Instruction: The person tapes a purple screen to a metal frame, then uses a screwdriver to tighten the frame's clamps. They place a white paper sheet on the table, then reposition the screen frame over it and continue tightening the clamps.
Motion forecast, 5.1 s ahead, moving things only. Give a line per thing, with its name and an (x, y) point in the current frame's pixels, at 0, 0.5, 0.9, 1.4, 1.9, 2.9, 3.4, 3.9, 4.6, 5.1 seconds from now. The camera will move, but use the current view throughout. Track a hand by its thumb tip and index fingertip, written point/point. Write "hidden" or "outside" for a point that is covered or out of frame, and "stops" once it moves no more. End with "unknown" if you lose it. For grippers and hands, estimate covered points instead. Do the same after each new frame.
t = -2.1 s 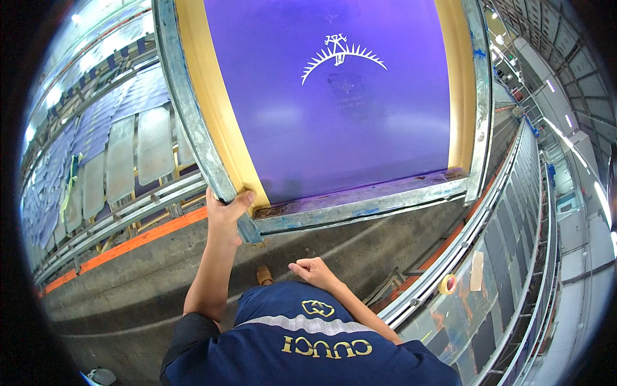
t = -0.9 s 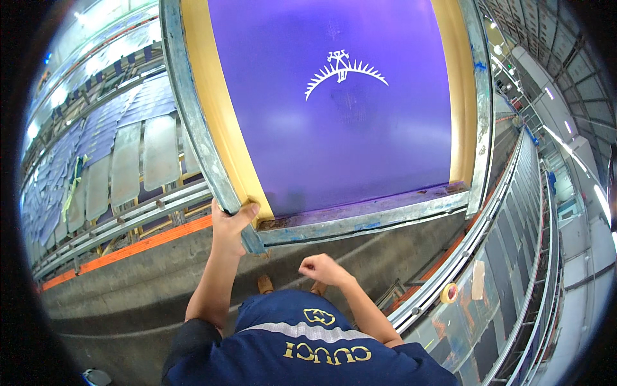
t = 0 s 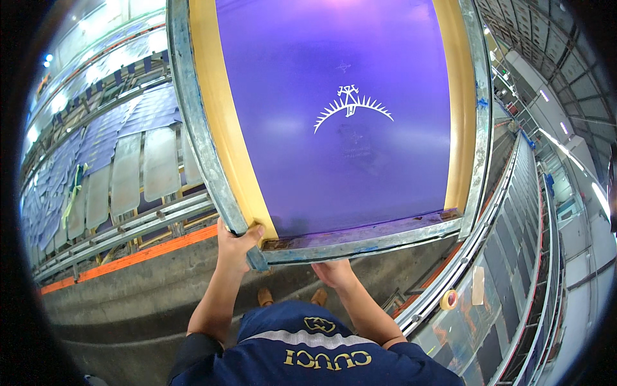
purple printing screen in metal frame: (345, 114) (345, 116) (346, 114) (336, 116) (329, 119) (250, 18) (269, 28) (280, 36) (298, 45) (331, 48)
small metal and brass clamp: hidden hidden hidden hidden hidden (316, 251) (313, 254) (312, 262) (305, 268) (328, 262)
left hand: (262, 228)/(249, 206) (261, 228)/(247, 205) (260, 228)/(247, 203) (258, 234)/(242, 210) (254, 232)/(238, 208) (246, 205)/(218, 176) (251, 207)/(229, 180) (254, 209)/(230, 183) (253, 213)/(228, 187) (248, 200)/(229, 172)
right hand: (310, 256)/(310, 242) (309, 256)/(310, 243) (301, 255)/(301, 248) (306, 252)/(299, 243) (302, 257)/(298, 248) (332, 244)/(327, 240) (329, 247)/(323, 242) (326, 253)/(322, 249) (318, 256)/(313, 254) (328, 256)/(332, 244)

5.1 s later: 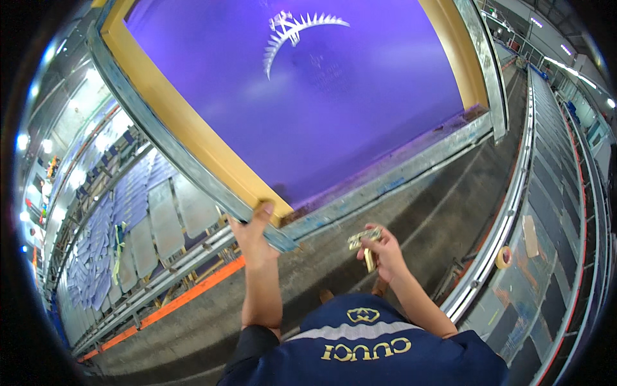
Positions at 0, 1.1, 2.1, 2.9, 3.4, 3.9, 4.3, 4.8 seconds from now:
purple printing screen in metal frame: (294, 48) (285, 57) (304, 45) (286, 62) (307, 54) (305, 54) (267, 57) (278, 61)
small metal and brass clamp: (366, 246) (463, 165) (436, 187) (457, 159) (474, 164) (455, 165) (450, 160) (443, 169)
left hand: (266, 204)/(245, 185) (273, 201)/(250, 185) (280, 206)/(262, 186) (280, 217)/(257, 196) (298, 217)/(282, 204) (286, 217)/(257, 200) (275, 217)/(250, 190) (272, 213)/(247, 190)
right hand: (364, 240)/(367, 228) (475, 145)/(482, 147) (451, 178)/(453, 169) (467, 154)/(475, 143) (491, 153)/(492, 149) (475, 158)/(478, 149) (460, 158)/(467, 146) (457, 162)/(444, 188)

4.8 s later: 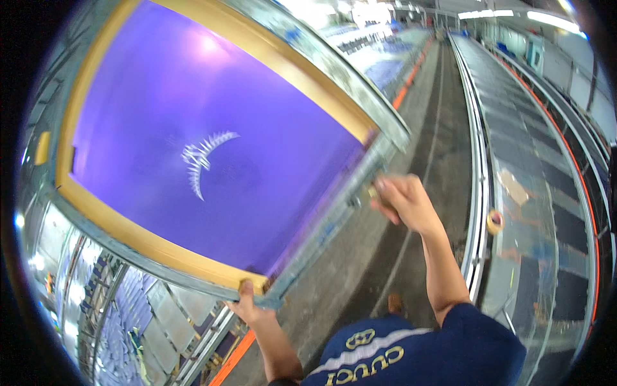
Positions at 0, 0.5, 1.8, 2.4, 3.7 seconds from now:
purple printing screen in metal frame: (204, 154) (231, 143) (326, 163) (419, 174) (467, 191)
small metal and brass clamp: (368, 191) (387, 200) (392, 245) hidden (394, 218)
left hand: (246, 282)/(222, 269) (259, 277)/(230, 268) (302, 271)/(291, 263) (359, 210)/(346, 201) (268, 196)/(254, 199)
right hand: (378, 179)/(379, 205) (387, 187)/(385, 213) (397, 235)/(399, 247) (455, 220)/(463, 216) (446, 220)/(452, 231)

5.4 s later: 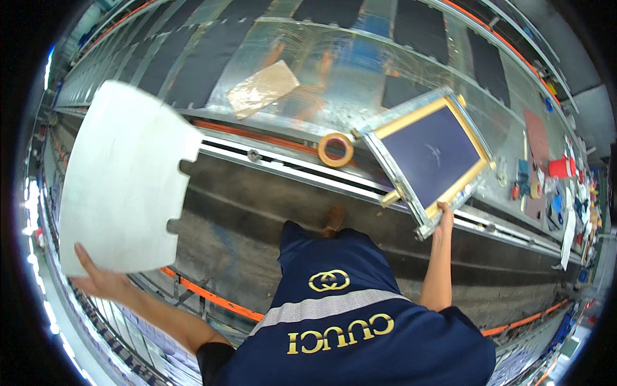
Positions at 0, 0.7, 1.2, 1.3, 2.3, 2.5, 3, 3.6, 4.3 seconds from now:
white notched paper sheet: (125, 179) (152, 51) (138, 74) (142, 64) (238, 29) (263, 43) (295, 68) (291, 80) (298, 71)
glossy brown sheet: (262, 89) (262, 89) (309, 30) (367, 14) (385, 44) stops
left hand: (77, 244)/(69, 246) (88, 71)/(83, 75) (100, 68)/(95, 73) (106, 57)/(101, 62) outside (230, 51)/(219, 47) (254, 95)/(253, 93) (254, 100)/(249, 101) (250, 102)/(246, 105)
right hand: (438, 203)/(438, 199) (311, 98)/(326, 96) (331, 54)/(334, 56) (376, 47)/(377, 49) (268, 23)/(277, 16) (289, 27)/(309, 29) (323, 95)/(337, 91) (329, 116)/(338, 119) (326, 122)/(331, 126)

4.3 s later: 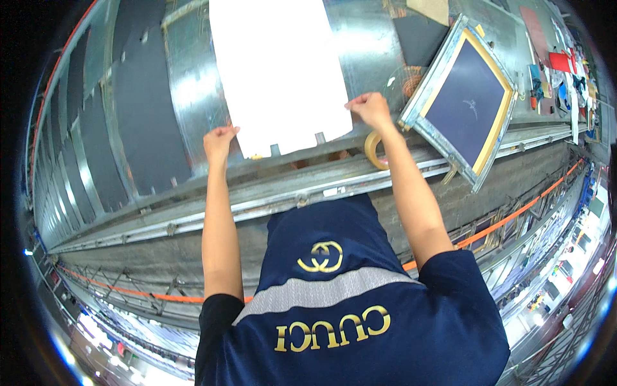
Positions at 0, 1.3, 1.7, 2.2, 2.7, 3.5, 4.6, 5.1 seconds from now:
white notched paper sheet: (280, 63) (281, 58) (282, 78) (285, 80) (284, 80) (287, 86) (284, 56) (281, 60)
left hand: (237, 129)/(233, 132) (237, 130)/(233, 135) (238, 133)/(236, 136) (243, 140)/(240, 142) (242, 140)/(240, 141) (244, 139)/(241, 141) (247, 145)/(244, 149) (243, 147)/(239, 150)
right hand: (347, 107)/(353, 107) (348, 110)/(353, 110) (349, 113)/(357, 110) (352, 120)/(360, 118) (351, 120)/(359, 119) (354, 119)/(362, 117) (359, 126)/(367, 125) (353, 125)/(360, 124)

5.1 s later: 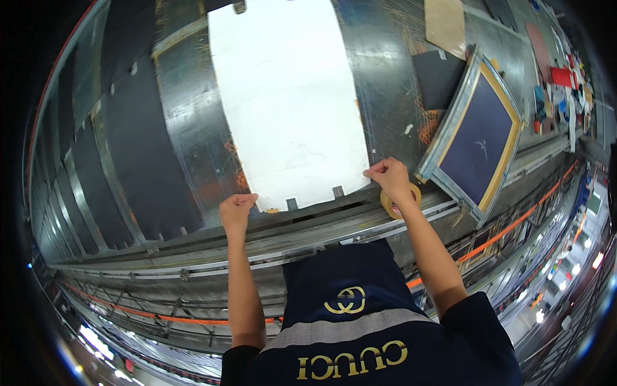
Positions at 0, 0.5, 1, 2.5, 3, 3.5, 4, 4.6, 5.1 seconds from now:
white notched paper sheet: (291, 101) (285, 118) (287, 123) (296, 130) (301, 123) (297, 97) (296, 91) (288, 77) (288, 77)
left hand: (255, 197)/(250, 199) (248, 197)/(245, 201) (249, 192)/(243, 195) (253, 189)/(248, 190) (256, 186)/(251, 188) (260, 189)/(257, 194) (264, 198)/(261, 204) (259, 159)/(250, 156) (286, 2)/outside
right hand: (368, 174)/(375, 172) (364, 174)/(369, 172) (364, 169)/(367, 166) (366, 165)/(371, 161) (370, 161)/(376, 158) (345, 166)/(345, 153) (253, 123)/(254, 88) (251, 131)/(252, 95) (310, 122)/(310, 103)

